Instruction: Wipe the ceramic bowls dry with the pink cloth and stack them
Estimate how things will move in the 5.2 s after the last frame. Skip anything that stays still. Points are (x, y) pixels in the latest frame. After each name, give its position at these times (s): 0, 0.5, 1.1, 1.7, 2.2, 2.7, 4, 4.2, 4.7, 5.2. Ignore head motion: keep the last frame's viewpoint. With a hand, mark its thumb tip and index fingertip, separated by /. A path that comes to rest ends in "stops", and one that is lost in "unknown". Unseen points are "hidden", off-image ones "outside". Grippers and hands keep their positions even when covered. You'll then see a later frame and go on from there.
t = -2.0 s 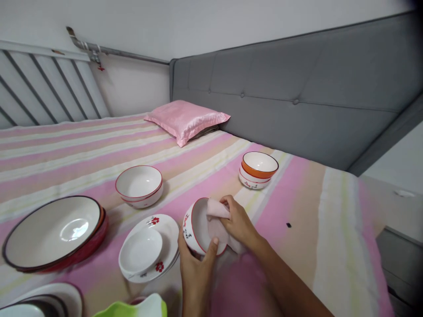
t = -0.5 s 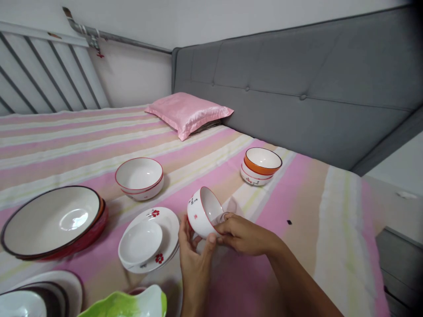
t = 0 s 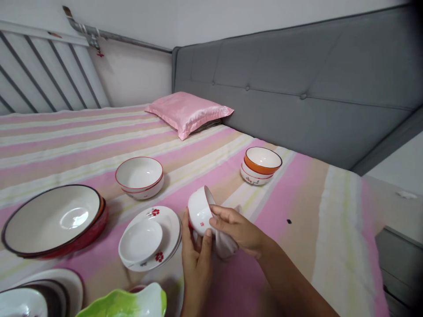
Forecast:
pink cloth: (225, 241) (230, 247) (229, 250) (223, 255) (227, 261) (226, 254) (224, 268) (224, 266) (234, 212) (235, 213)
left hand: (208, 226)/(187, 210) (200, 223)/(182, 212) (196, 225)/(186, 214) (206, 226)/(189, 210) (199, 224)/(187, 213) (201, 224)/(188, 213) (209, 227)/(190, 214) (209, 229)/(190, 218) (204, 230)/(189, 218) (205, 230)/(189, 218)
right hand: (209, 219)/(194, 210) (217, 237)/(200, 237) (209, 234)/(208, 242) (205, 228)/(192, 211) (213, 248)/(197, 239) (215, 232)/(204, 237) (209, 251)/(200, 246) (209, 253)/(200, 235) (237, 199)/(229, 176) (240, 203)/(229, 189)

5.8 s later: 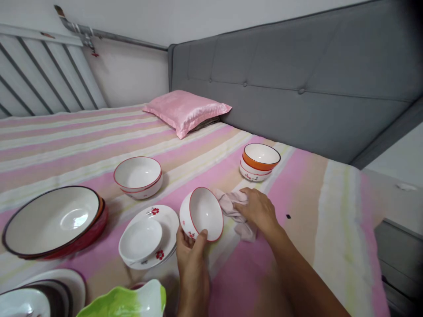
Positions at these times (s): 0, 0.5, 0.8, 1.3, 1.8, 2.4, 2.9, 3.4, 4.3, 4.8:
white floral bowl with red rim: (202, 215) (201, 215) (201, 214) (201, 214) (201, 215) (203, 215) (205, 216) (207, 217) (226, 245) (216, 216)
pink cloth: (235, 211) (243, 197) (234, 200) (222, 201) (219, 202) (219, 202) (224, 210) (223, 210) (220, 206) (228, 216)
left hand: (204, 226)/(188, 216) (204, 227)/(188, 216) (203, 226)/(188, 215) (203, 227)/(188, 215) (204, 228)/(188, 216) (203, 231)/(190, 214) (209, 234)/(189, 214) (212, 235)/(188, 215) (214, 234)/(214, 220) (231, 239)/(193, 210)
right hand: (236, 203)/(240, 192) (271, 177)/(267, 174) (238, 187)/(238, 192) (215, 207)/(213, 213) (216, 218)/(218, 211) (218, 207)/(222, 190) (211, 220)/(210, 208) (209, 217)/(213, 206) (223, 218)/(221, 216) (216, 210)/(215, 206)

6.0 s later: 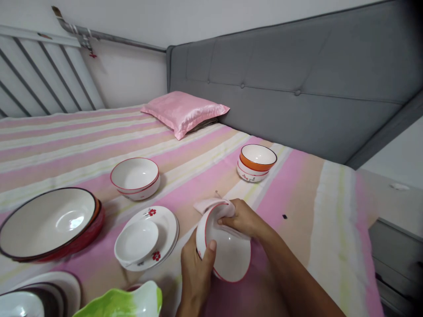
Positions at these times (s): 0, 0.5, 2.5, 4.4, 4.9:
white floral bowl with red rim: (223, 243) (225, 244) (217, 226) (228, 248) (209, 220)
pink cloth: (220, 210) (217, 208) (227, 215) (217, 208) (224, 218)
right hand: (220, 222)/(219, 220) (218, 219)/(217, 216) (215, 213)/(214, 208) (221, 220)/(218, 218) (212, 208)/(213, 204)

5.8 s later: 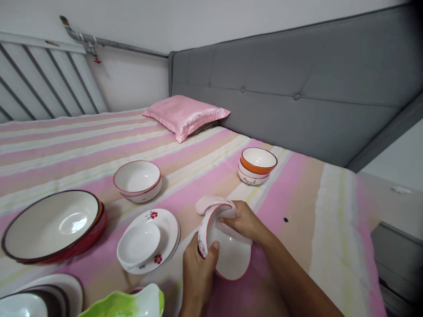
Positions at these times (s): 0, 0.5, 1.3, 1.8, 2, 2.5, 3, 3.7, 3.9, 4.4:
white floral bowl with red rim: (225, 243) (221, 232) (219, 238) (220, 227) (214, 222) (222, 235) (230, 258) (199, 226) (195, 224) (207, 226)
pink cloth: (217, 208) (225, 211) (220, 206) (232, 226) (227, 226) (231, 225) (219, 218) (222, 215) (215, 219) (233, 208)
left hand: (216, 238)/(216, 230) (205, 237)/(203, 217) (213, 239)/(207, 221) unknown
right hand: (221, 219)/(217, 215) (219, 211)/(218, 205) (219, 216)/(214, 209) (218, 214)/(217, 207) (217, 212)/(216, 207) (222, 216)/(219, 209) (221, 227)/(215, 223) (220, 207)/(213, 197) (214, 218)/(211, 193) (238, 198)/(238, 189)

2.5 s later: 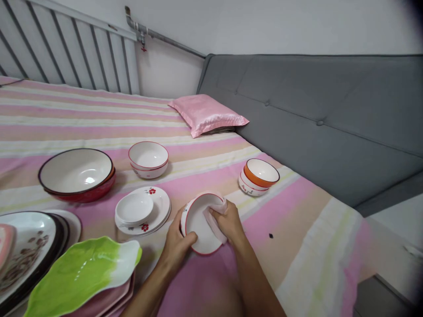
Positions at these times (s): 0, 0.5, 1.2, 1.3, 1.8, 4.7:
white floral bowl with red rim: (204, 224) (205, 244) (187, 210) (185, 208) (194, 213) (196, 234)
pink cloth: (215, 219) (207, 209) (210, 206) (202, 207) (222, 205) (194, 202)
left hand: (195, 233)/(194, 203) (196, 221)/(205, 216) (180, 213)/(181, 206) (182, 213)/(183, 205) (185, 217)/(183, 210) (196, 235)/(192, 215)
right hand: (209, 209)/(209, 202) (206, 216)/(202, 212) (209, 198)/(207, 189) (201, 205)/(206, 186) (229, 197)/(232, 190) (192, 215)/(187, 206)

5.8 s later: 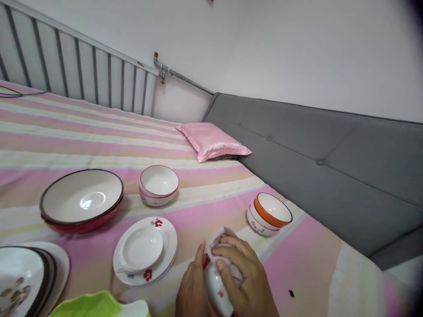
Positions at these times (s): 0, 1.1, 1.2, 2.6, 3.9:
white floral bowl with red rim: (218, 284) (223, 293) (224, 294) (223, 287) (223, 296)
pink cloth: (220, 247) (215, 259) (222, 253) (222, 251) (219, 269)
right hand: (221, 263)/(212, 254) (216, 280)/(208, 279) (225, 268)/(217, 267) (224, 265)/(216, 260) (215, 282)/(210, 278)

